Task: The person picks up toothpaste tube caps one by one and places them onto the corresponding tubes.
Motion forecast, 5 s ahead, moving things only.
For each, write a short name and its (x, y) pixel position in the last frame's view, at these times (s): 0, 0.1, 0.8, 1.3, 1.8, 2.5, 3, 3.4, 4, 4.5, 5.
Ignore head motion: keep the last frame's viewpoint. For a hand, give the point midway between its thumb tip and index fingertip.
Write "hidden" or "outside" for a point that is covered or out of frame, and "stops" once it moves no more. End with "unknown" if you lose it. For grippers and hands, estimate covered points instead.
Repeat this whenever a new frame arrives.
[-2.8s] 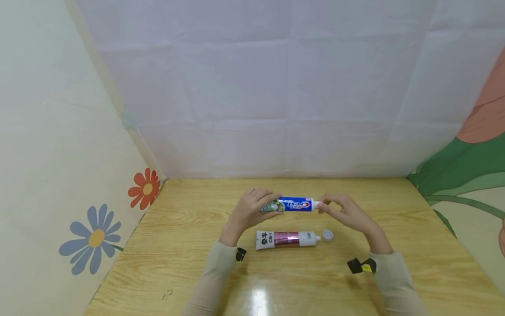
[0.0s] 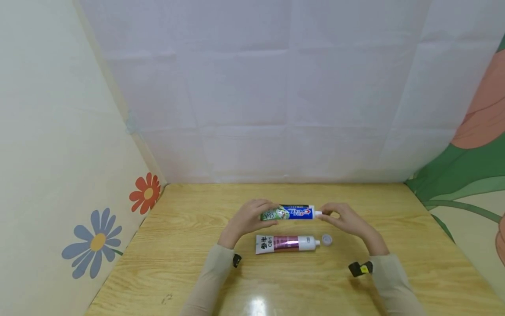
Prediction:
blue and green Crest toothpaste tube: (290, 213) (290, 214) (289, 216) (289, 217) (289, 218) (289, 221) stops
left hand: (270, 216) (270, 217) (266, 219) (266, 220) (265, 221) (266, 225) stops
right hand: (310, 216) (310, 216) (309, 219) (308, 220) (308, 220) (308, 222) stops

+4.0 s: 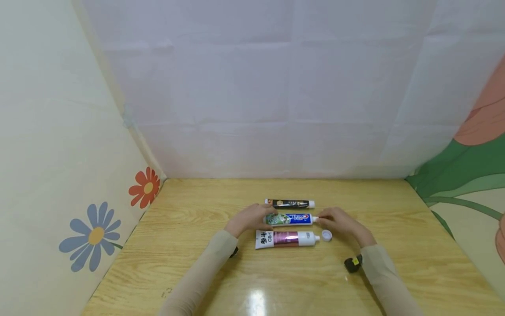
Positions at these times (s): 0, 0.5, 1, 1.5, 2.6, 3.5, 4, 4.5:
left hand: (267, 221) (267, 221) (267, 221) (267, 221) (267, 222) (267, 226) (267, 233) (268, 237)
right hand: (309, 221) (309, 221) (309, 222) (308, 222) (313, 222) (314, 227) (316, 231) (316, 234)

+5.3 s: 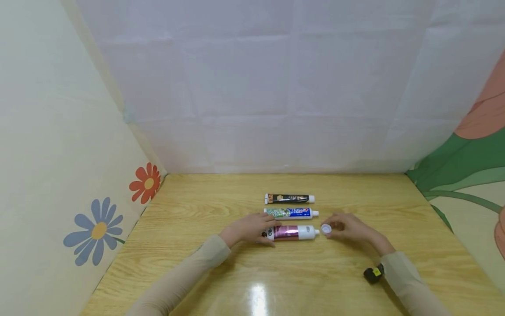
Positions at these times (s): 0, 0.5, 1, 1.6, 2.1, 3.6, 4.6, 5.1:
pink and white toothpaste tube: (286, 233) (287, 233) (287, 234) (288, 232) (287, 231) (285, 219) (283, 207) (283, 203)
large white toothpaste cap: (326, 229) (326, 229) (326, 229) (328, 228) (328, 228) (325, 217) (325, 206) (325, 201)
left hand: (270, 235) (271, 233) (272, 232) (272, 231) (271, 230) (268, 219) (266, 209) (266, 206)
right hand: (316, 230) (316, 231) (317, 231) (318, 229) (318, 229) (315, 221) (315, 208) (317, 204)

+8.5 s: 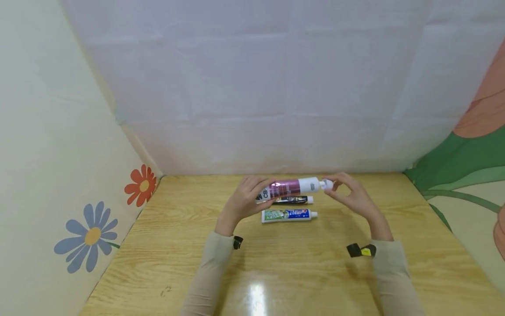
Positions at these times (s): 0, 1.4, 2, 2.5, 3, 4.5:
large white toothpaste cap: (327, 184) (326, 186) (325, 191) (325, 192) stops
right hand: (317, 186) (315, 188) (315, 192) (314, 193) (315, 194) (320, 197)

